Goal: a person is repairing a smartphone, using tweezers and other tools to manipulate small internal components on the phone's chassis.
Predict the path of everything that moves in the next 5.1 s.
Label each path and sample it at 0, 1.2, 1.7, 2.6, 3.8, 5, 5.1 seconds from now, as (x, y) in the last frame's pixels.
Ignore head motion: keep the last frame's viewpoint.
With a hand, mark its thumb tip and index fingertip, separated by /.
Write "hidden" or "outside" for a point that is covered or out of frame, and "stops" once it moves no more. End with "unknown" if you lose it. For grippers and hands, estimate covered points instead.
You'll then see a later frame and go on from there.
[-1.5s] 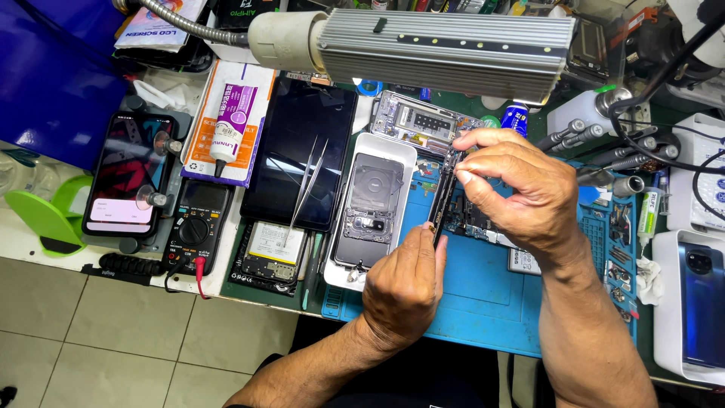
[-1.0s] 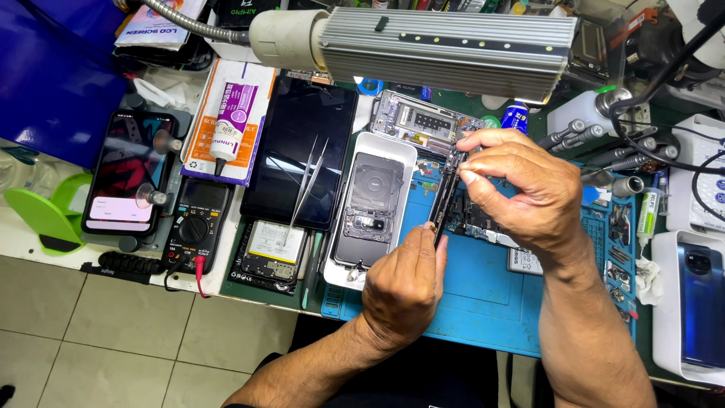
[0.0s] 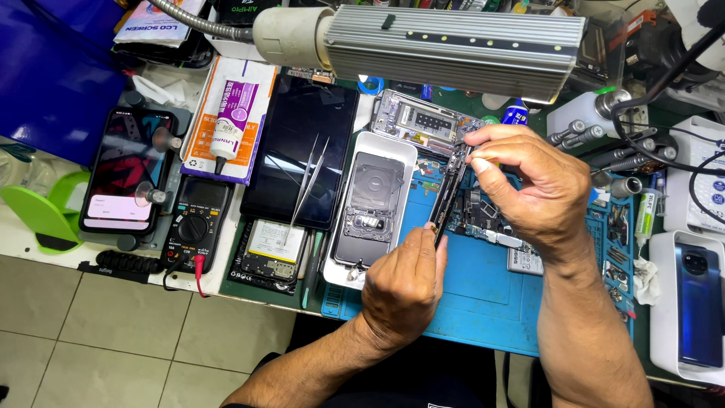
black open smartphone chassis: (450, 189) (459, 188) (525, 289) (516, 310) (496, 313) (490, 313) (490, 314)
blue phone motherboard: (485, 229) (485, 229) (485, 229) (485, 229) (488, 225) (485, 301) (483, 302)
wooden toothpick: hidden (485, 146) (608, 249) (583, 270) stops
left hand: (445, 236)/(431, 224) (447, 238)/(433, 224) (474, 299)/(477, 288) (492, 357)/(490, 317) (448, 323)/(453, 288) (442, 329)/(434, 280) (442, 328)/(434, 281)
right hand: (475, 154)/(475, 159) (499, 154)/(497, 154) (608, 268)/(606, 257) (569, 318)/(553, 288) (505, 251)/(518, 228) (513, 322)/(526, 312) (510, 326)/(524, 317)

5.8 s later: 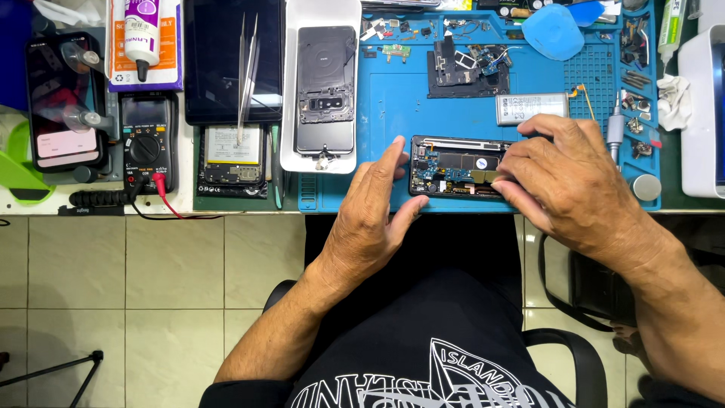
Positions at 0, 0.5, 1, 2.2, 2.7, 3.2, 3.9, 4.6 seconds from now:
left hand: (424, 201)/(398, 142) (423, 202)/(400, 141) (423, 202)/(399, 142) (420, 197)/(409, 148) (422, 197)/(413, 147) (421, 197)/(415, 151) (426, 194)/(415, 157) (414, 181)/(417, 158)
right hand: (493, 179)/(506, 172) (493, 185)/(502, 175) (494, 186)/(501, 176) (493, 189)/(500, 182) (489, 196)/(496, 189) stops

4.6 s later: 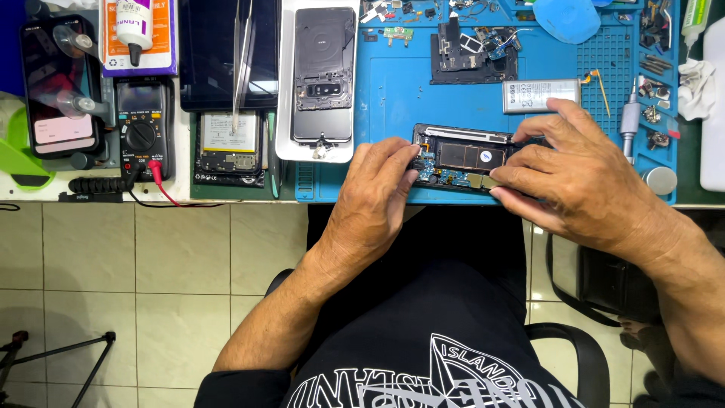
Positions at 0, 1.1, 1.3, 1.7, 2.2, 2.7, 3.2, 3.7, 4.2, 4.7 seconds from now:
left hand: (413, 171)/(416, 147) (404, 158)/(421, 145) (401, 160)/(420, 149) (420, 161)/(422, 152) (421, 162)/(424, 149) (417, 156)/(420, 147) (401, 167)/(414, 148) (422, 180)/(421, 155) (425, 186)/(421, 159) (419, 182)/(419, 151)

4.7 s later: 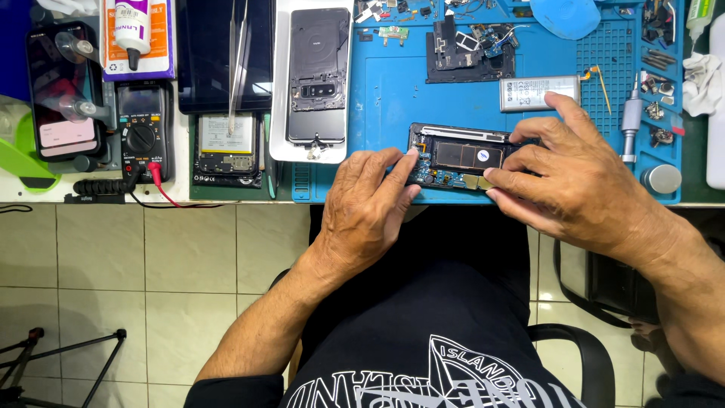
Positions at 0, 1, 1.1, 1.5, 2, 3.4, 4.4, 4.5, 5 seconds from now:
blue phone motherboard: (466, 179) (469, 180) (469, 179) (469, 180) (467, 181) (431, 177) (535, 166) stops
left hand: (413, 182)/(411, 151) (400, 159)/(417, 151) (391, 154)/(416, 149) (400, 146)/(419, 149) (413, 147)/(421, 147) (410, 150)/(402, 161) (397, 163)/(408, 156) (396, 165)/(408, 160) (390, 172)/(406, 156)
right hand: (490, 188)/(495, 181) (497, 188)/(497, 179) (496, 188)/(497, 179) (496, 191)/(498, 177) (486, 189)/(495, 168) (426, 154)/(440, 161) (426, 149)/(445, 164) (427, 148)/(443, 162) (423, 148)/(438, 157)

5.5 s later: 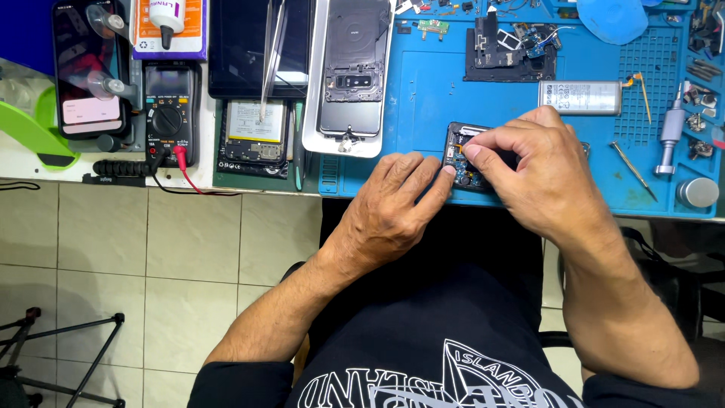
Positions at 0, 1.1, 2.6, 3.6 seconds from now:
blue phone motherboard: (469, 178) (475, 180) (503, 182) (572, 181)
thin metal pry tool: (633, 171) (633, 171) hidden (649, 161)
left hand: (437, 184)/(449, 172) (451, 187)/(449, 168) (463, 197)/(458, 167) (542, 190)/(545, 169)
right hand: (468, 148)/(468, 146) (497, 169)/(470, 161) (522, 186)/(518, 174) (642, 170)/(644, 158)

